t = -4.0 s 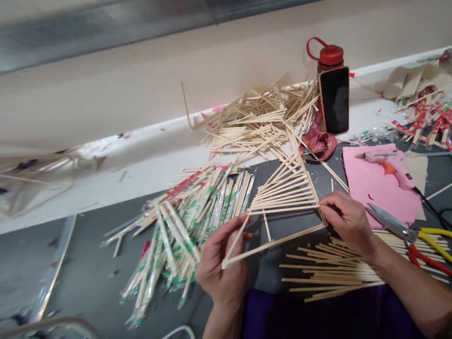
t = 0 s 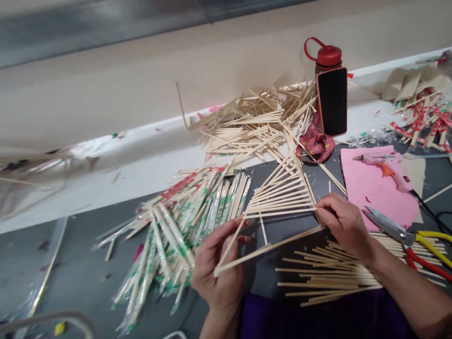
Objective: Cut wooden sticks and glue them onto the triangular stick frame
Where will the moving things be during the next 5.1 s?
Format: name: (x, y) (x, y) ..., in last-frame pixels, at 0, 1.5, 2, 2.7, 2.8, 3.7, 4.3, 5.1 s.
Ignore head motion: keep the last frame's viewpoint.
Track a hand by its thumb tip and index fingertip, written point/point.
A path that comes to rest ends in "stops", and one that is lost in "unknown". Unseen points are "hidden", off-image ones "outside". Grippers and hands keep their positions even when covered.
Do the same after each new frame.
single wooden stick: (280, 213) (283, 215) (282, 211) hidden hidden outside outside (261, 327)
scissors with red and yellow handles: (406, 239) (406, 239) (406, 239) (406, 239) (406, 239) (404, 231) outside (330, 299)
left hand: (236, 234)/(232, 223) (234, 237)/(234, 225) (216, 236)/(213, 224) outside outside (357, 313)/(340, 305) (333, 337)/(319, 315) (268, 324)/(267, 317)
right hand: (320, 208)/(318, 217) (321, 211)/(320, 218) (324, 211)/(323, 218) outside outside (430, 240)/(431, 240) outside/(442, 270) (358, 330)/(339, 289)

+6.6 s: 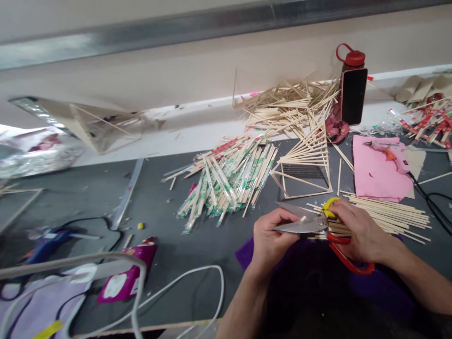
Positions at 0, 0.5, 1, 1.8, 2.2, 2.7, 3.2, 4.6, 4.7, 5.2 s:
single wooden stick: (299, 223) (293, 218) (311, 220) (316, 226) (322, 224) (297, 179) (307, 158) (297, 167) stops
scissors with red and yellow handles: (321, 222) (346, 208) (386, 198) (386, 207) stops
left hand: (295, 230)/(298, 225) (299, 213)/(295, 215) (314, 219)/(311, 215) (321, 224)/(319, 208) (314, 228)/(319, 224) (263, 179)/(261, 176) (246, 160)/(246, 156) (271, 171)/(266, 165) (271, 170)/(266, 165) (273, 166)/(266, 162)
right hand: (334, 235)/(325, 220) (342, 220)/(349, 219) (376, 211)/(387, 201) (355, 234)/(341, 224) (339, 217)/(334, 222) (333, 177)/(324, 177) (337, 167)/(333, 167) (326, 173)/(318, 170) (327, 173)/(318, 170) (329, 171)/(325, 171)

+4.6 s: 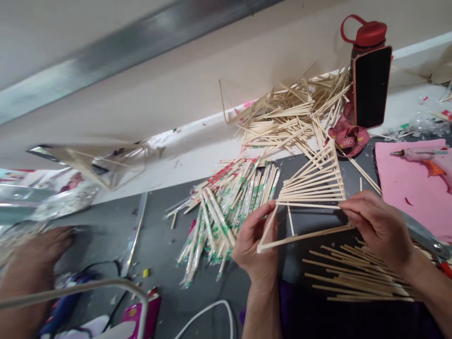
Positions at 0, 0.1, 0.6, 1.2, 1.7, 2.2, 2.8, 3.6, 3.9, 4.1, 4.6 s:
left hand: (275, 213)/(268, 205) (275, 212)/(268, 205) (276, 208)/(268, 203) (276, 207)/(269, 202) (276, 207)/(270, 202) (275, 208)/(269, 201) (269, 213)/(263, 207) (269, 214)/(263, 210) (266, 214)/(262, 210) (264, 214)/(260, 211) (266, 211)/(258, 210)
right hand: (351, 212)/(339, 209) (352, 211)/(339, 208) (353, 203)/(349, 204) (349, 199)/(344, 197) (350, 200)/(340, 201) (350, 200)/(339, 200) (348, 205)/(339, 206) (349, 205)/(338, 207) (350, 206)/(338, 208) (349, 209)/(338, 211) (347, 212)/(337, 213)

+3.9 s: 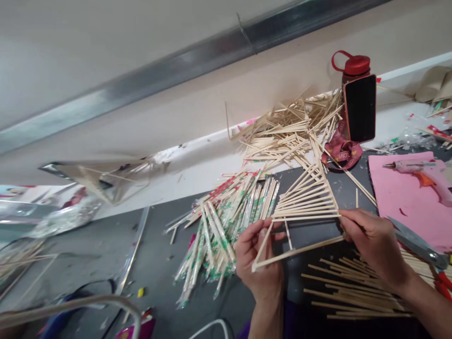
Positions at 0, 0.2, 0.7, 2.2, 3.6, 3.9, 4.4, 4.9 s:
right hand: (345, 217)/(334, 220) (344, 220)/(334, 223) (342, 223)/(333, 225) (340, 224)/(335, 228) (340, 225)/(336, 230) (341, 223)/(335, 230) (342, 223)/(336, 228) (344, 221)/(337, 224)

